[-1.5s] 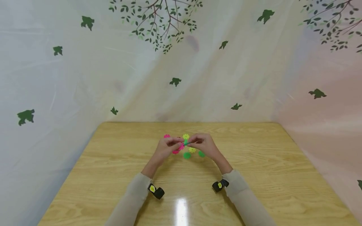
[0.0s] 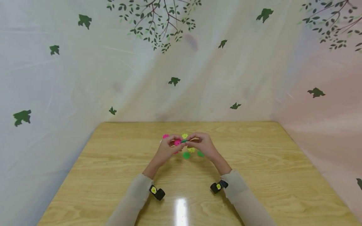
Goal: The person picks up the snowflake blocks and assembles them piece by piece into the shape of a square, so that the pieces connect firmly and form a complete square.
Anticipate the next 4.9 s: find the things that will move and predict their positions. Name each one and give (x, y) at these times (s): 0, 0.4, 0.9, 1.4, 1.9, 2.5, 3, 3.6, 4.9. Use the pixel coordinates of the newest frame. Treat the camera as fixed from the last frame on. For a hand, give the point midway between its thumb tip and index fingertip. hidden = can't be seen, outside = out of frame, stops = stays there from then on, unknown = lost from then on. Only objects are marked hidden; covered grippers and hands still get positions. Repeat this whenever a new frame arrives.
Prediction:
pink snowflake block: (178, 143) (173, 142) (168, 141) (168, 141) (170, 143) (170, 143) (172, 144) (172, 144) (167, 144)
dark teal snowflake block: (184, 142) (180, 140) (175, 139) (174, 139) (176, 141) (177, 142) (180, 144) (178, 143) (172, 143)
green snowflake block: (187, 155) (187, 155) (185, 155) (185, 152) (184, 140) (183, 142) (185, 143) (183, 143) (177, 141)
left hand: (185, 143) (181, 141) (176, 140) (176, 140) (178, 141) (179, 143) (181, 146) (181, 144) (180, 141)
right hand: (186, 142) (187, 143) (185, 155) (185, 150) (185, 138) (184, 139) (187, 140) (184, 140) (200, 152)

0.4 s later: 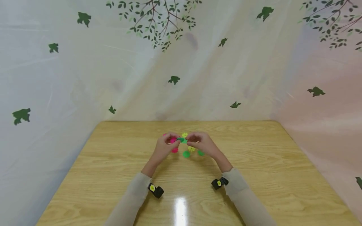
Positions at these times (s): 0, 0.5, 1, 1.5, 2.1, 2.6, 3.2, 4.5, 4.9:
dark teal snowflake block: (180, 139) (175, 138) (174, 138) (176, 140) (177, 141) (179, 143) (178, 142) (172, 142) (173, 143)
green snowflake block: (187, 154) (185, 154) (185, 151) (184, 139) (183, 141) (185, 142) (183, 142) (177, 140) (178, 141)
right hand: (187, 142) (185, 154) (185, 149) (185, 137) (184, 138) (187, 139) (184, 139) (200, 151) (200, 152)

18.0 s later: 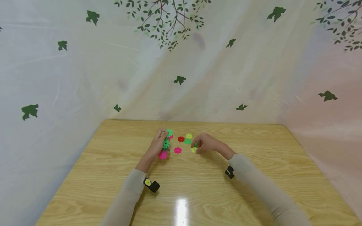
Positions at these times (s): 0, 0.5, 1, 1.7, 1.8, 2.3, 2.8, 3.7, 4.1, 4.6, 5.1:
pink snowflake block: (163, 156) (165, 157) (170, 160) (172, 162) (173, 162) (176, 163) (175, 163) (180, 166) (182, 168) stops
dark teal snowflake block: (165, 150) (168, 152) (173, 154) (175, 156) (175, 155) (177, 158) (177, 157) (180, 160) stops
green snowflake block: (166, 144) (170, 146) (175, 149) (177, 150) (177, 150) (179, 151) (178, 151) (180, 153) (180, 155) stops
green snowflake block: (168, 139) (172, 140) (177, 143) (179, 144) (179, 145) (180, 146) (180, 145) (180, 147) (179, 149) stops
green snowflake block: (170, 133) (173, 135) (178, 137) (180, 139) (180, 139) (181, 140) (181, 139) (181, 143) (177, 142) stops
yellow snowflake block: (194, 150) (194, 149) (187, 139) (185, 139) (186, 139) (187, 140) (186, 139) (185, 141) (183, 141) stops
left hand: (169, 132) (173, 135) (178, 137) (180, 138) (180, 138) (180, 140) (180, 139) (181, 140) (184, 142) (184, 145) (184, 146)
right hand: (195, 150) (195, 149) (190, 139) (187, 140) (187, 141) (188, 142) (187, 142) (185, 142) (184, 142) (194, 142) (195, 145)

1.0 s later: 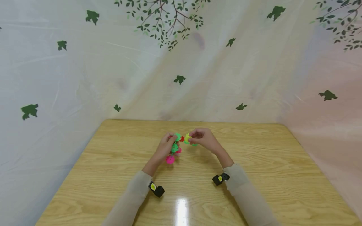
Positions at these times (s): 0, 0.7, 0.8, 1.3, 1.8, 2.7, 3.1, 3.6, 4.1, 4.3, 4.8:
pink snowflake block: (170, 160) (172, 161) (173, 161) (175, 163) (175, 163) (180, 166) (182, 167) (181, 169) (181, 168) (181, 167) (181, 165)
dark teal snowflake block: (173, 154) (175, 155) (175, 155) (177, 157) (177, 157) (180, 159) (181, 160) (181, 163) (180, 162) (180, 162) (180, 159)
green snowflake block: (175, 148) (177, 150) (177, 150) (178, 151) (178, 150) (180, 153) stops
green snowflake block: (176, 143) (178, 144) (179, 144) (180, 145) (180, 145) (180, 147) stops
green snowflake block: (194, 145) (194, 145) (194, 145) (194, 145) (194, 145) (194, 145) (194, 145) (194, 145) (196, 144) (196, 144) (192, 137)
left hand: (178, 137) (180, 138) (180, 138) (180, 140) (180, 138) (181, 140) (184, 142) (184, 144) (184, 145) (184, 145) (185, 141)
right hand: (189, 139) (187, 140) (187, 141) (188, 141) (187, 142) (185, 141) (184, 142) (194, 141) (195, 144) (196, 144) (193, 137)

